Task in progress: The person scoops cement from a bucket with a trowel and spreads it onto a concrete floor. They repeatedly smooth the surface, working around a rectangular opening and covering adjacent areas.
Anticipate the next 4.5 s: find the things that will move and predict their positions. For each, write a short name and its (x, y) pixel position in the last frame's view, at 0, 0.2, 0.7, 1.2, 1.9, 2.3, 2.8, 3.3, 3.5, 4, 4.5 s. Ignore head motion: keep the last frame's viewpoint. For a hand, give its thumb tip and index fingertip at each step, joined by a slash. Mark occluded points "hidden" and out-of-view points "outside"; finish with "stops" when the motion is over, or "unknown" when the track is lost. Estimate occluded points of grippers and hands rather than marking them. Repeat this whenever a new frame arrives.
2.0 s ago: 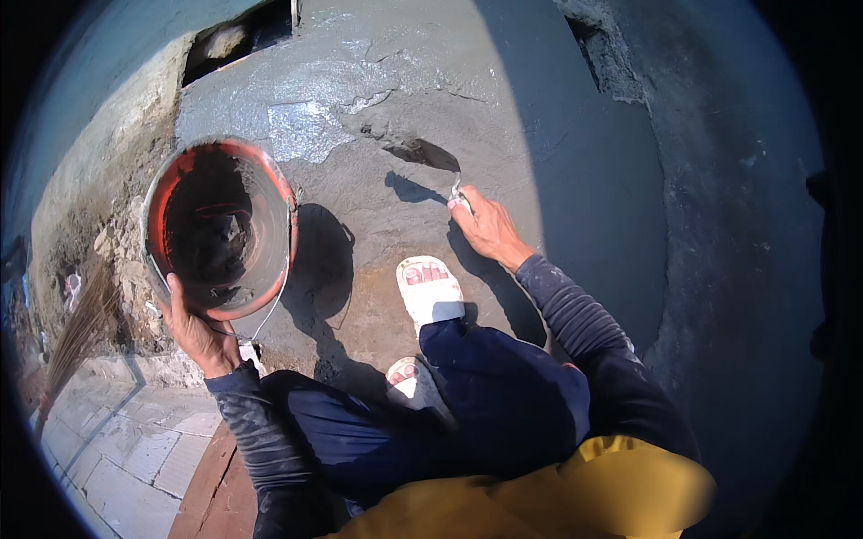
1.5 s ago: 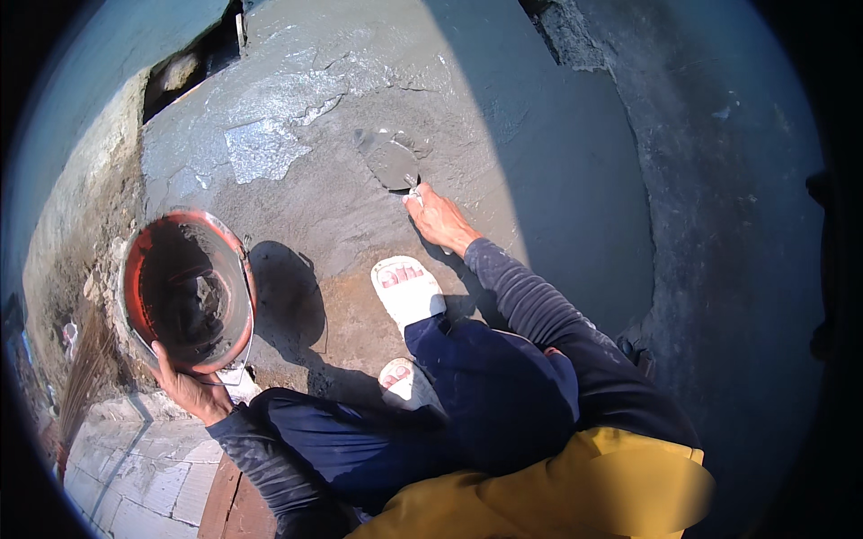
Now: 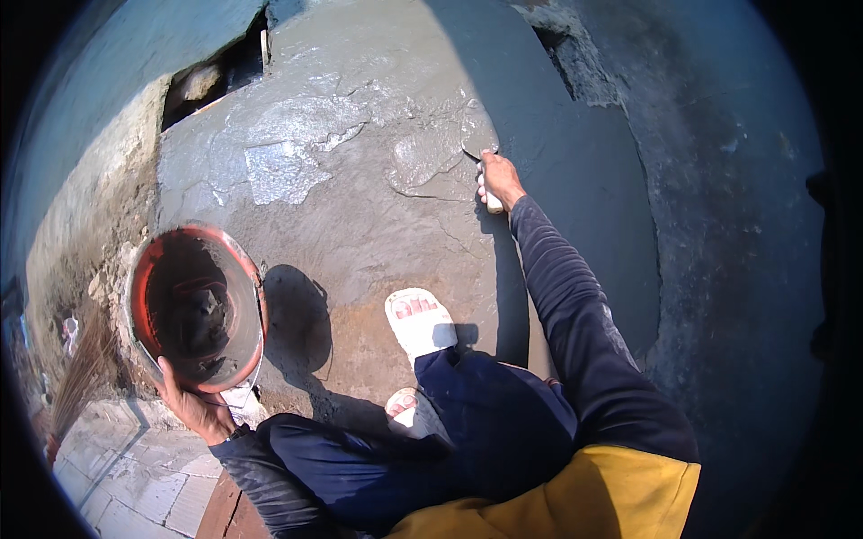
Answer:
red cement bucket: (197, 307) (196, 307) (192, 306) (191, 307) (195, 306) (217, 299) (223, 300) (226, 301) (227, 294) (224, 292) (214, 297)
white-handled trowel: (477, 156) (422, 168) (478, 205) (487, 193) (386, 205) (235, 236) (227, 286) (252, 300) (224, 280) (225, 266) (231, 273)
left hand: (159, 360)/(156, 346) (160, 358)/(156, 345) (157, 359)/(156, 347) (156, 361)/(155, 349) (161, 363)/(150, 347) (182, 335)/(163, 312) (194, 333)/(170, 306) (189, 332)/(165, 307) (190, 331)/(168, 307) (191, 333)/(166, 310) (190, 339)/(162, 315)
right hand: (480, 151)/(474, 169) (437, 159)/(434, 179) (487, 209)/(476, 225) (492, 190)/(481, 206) (399, 199)/(403, 217) (291, 257)/(277, 235) (281, 307)/(259, 280) (292, 298)/(270, 275) (291, 300)/(255, 276) (297, 280)/(260, 255) (292, 280)/(255, 257)

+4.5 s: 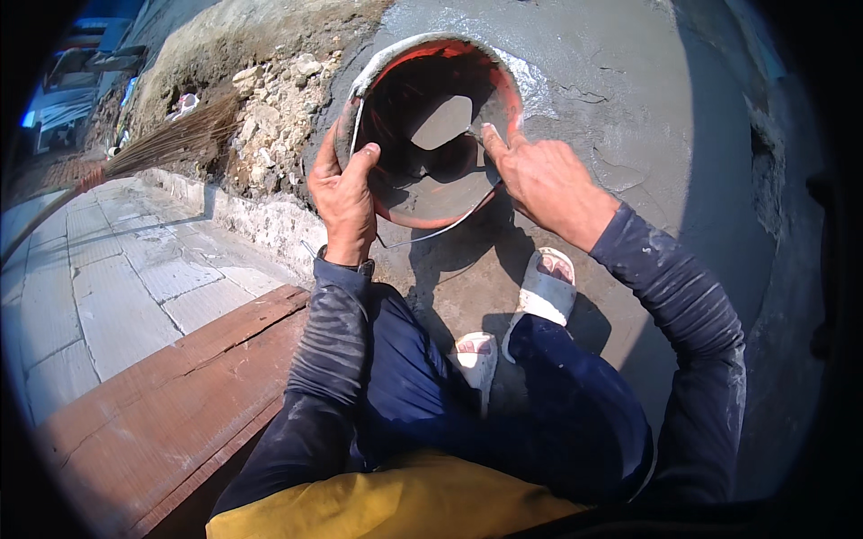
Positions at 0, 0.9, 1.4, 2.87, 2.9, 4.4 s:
red cement bucket: (431, 131) (453, 167) (472, 160) (349, 174) (352, 175) (365, 165)
white-handled trowel: (462, 124) (495, 196) (477, 214) (591, 157) (581, 161) (565, 129)
left hand: (376, 149)/(357, 111) (423, 192)/(441, 141) (422, 166)/(404, 119) (288, 195)/(280, 179) (290, 195)/(282, 178) (302, 184)/(294, 169)
right hand: (517, 170)/(496, 128) (497, 209)/(508, 211) (486, 224)/(483, 256) (592, 171)/(600, 184) (584, 177)/(593, 186) (573, 130)/(557, 146)

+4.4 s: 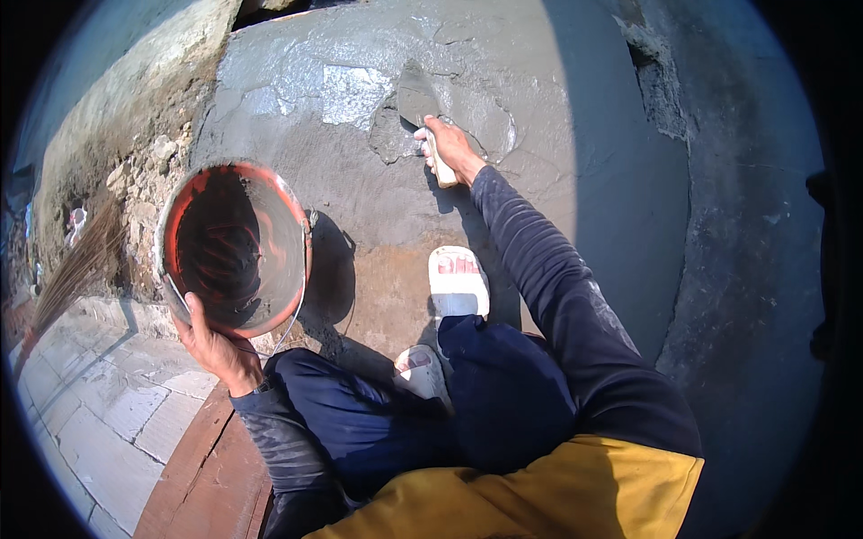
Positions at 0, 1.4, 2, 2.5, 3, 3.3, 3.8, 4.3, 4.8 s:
white-handled trowel: (422, 121) (448, 104) (509, 164) (556, 185) (515, 151) (601, 197) (463, 133) (483, 78) (526, 90)
right hand: (431, 119)/(420, 141) (450, 105)/(455, 125) (505, 171)/(505, 189) (553, 191)/(543, 205) (522, 159)/(518, 174) (606, 193)/(591, 202) (477, 132)/(475, 149) (487, 72)/(480, 93) (524, 83)/(518, 103)

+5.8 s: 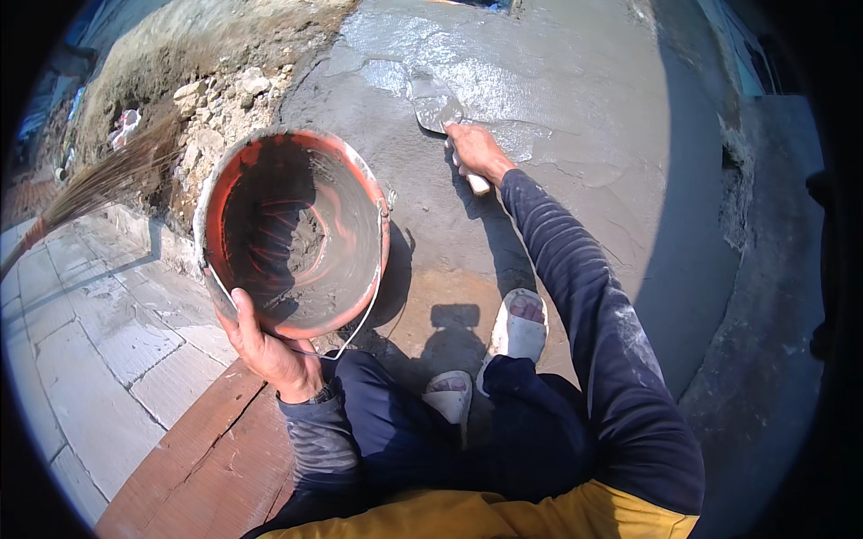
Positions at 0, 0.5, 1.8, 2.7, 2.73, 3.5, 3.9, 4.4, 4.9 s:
red cement bucket: (293, 233) (300, 227) (406, 180) (424, 204) (419, 206) (409, 196) (405, 192) (409, 191) (416, 199)
white-handled trowel: (446, 124) (595, 141) (470, 140) (416, 235) (419, 247) (435, 242) (445, 218) (461, 183) (459, 163)
left hand: (233, 291)/(218, 265) (254, 275)/(233, 244) (334, 245)/(298, 178) (336, 212)/(326, 173) (332, 210)/(324, 174) (329, 212)/(314, 171) (322, 211)/(304, 168) (340, 215)/(312, 164) (350, 218)/(323, 168)
right hand: (456, 125)/(460, 143) (594, 170)/(595, 187) (495, 232)/(496, 201) (461, 281)/(456, 250) (465, 286)/(460, 257) (475, 271)/(465, 229) (481, 258)/(476, 211) (492, 244)/(490, 200) (509, 231)/(504, 189)

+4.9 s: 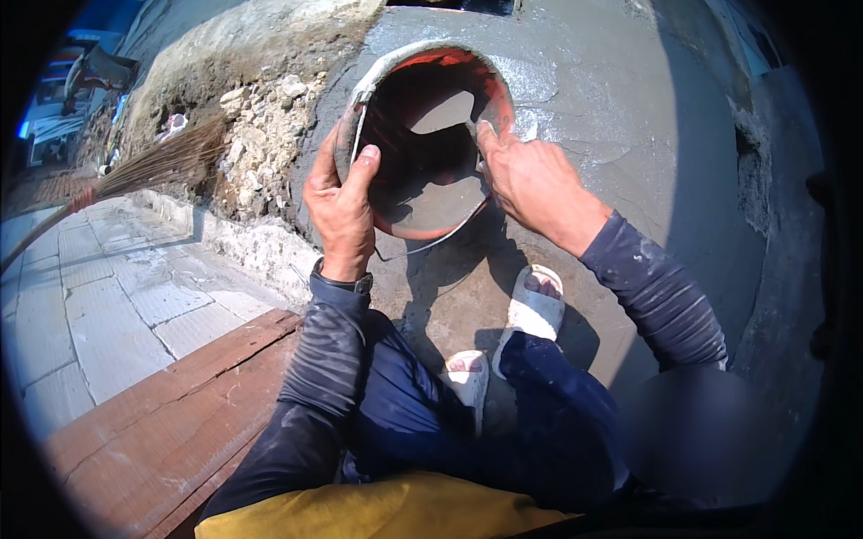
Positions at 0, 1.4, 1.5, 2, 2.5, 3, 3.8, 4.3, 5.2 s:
red cement bucket: (425, 140) (454, 175) (461, 173) (365, 142) (358, 137) (364, 138) (359, 139) (351, 141) (372, 141)
white-handled trowel: (461, 119) (477, 226) (469, 225) (576, 200) (584, 242) (614, 268) (609, 207) (674, 293) (674, 264)
left hand: (371, 151)/(353, 118) (423, 200)/(427, 139) (413, 193)/(406, 131) (312, 157)/(297, 141) (301, 160)/(284, 144) (304, 159)/(290, 141) (304, 162)/(283, 146) (293, 164)/(277, 151) (313, 157)/(300, 145)
right hand: (509, 174)/(502, 140) (469, 228)/(479, 260) (468, 232)/(474, 267) (569, 241)/(566, 261) (580, 263)/(577, 280) (620, 268)/(601, 279) (615, 211)/(601, 227) (681, 289)/(665, 296) (670, 271)/(654, 280)

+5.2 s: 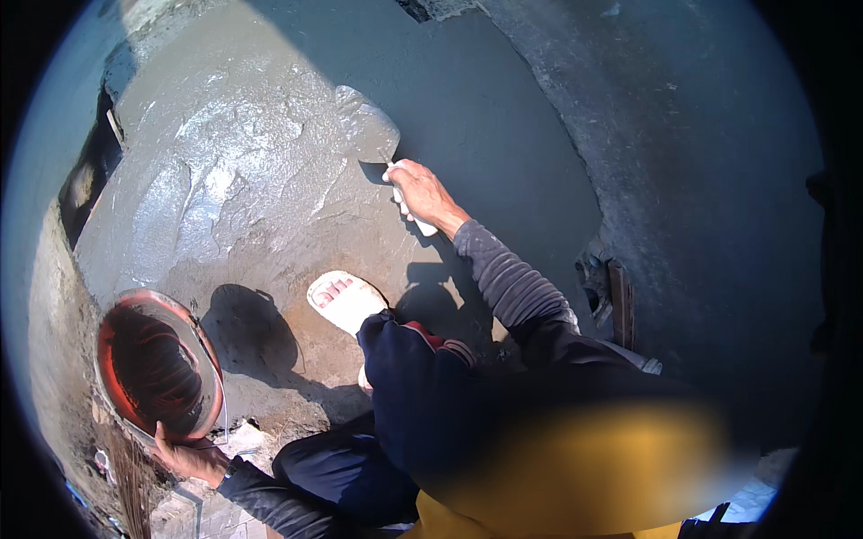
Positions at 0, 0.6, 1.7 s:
red cement bucket: (159, 367) (311, 395) (646, 432)
white-handled trowel: (386, 156) (492, 474) (638, 446)
left hand: (156, 422)/(147, 418) (242, 482)/(191, 419) (668, 416)/(662, 401)
right hand: (386, 168)/(388, 185) (560, 457)/(540, 418) (586, 500)/(572, 496)

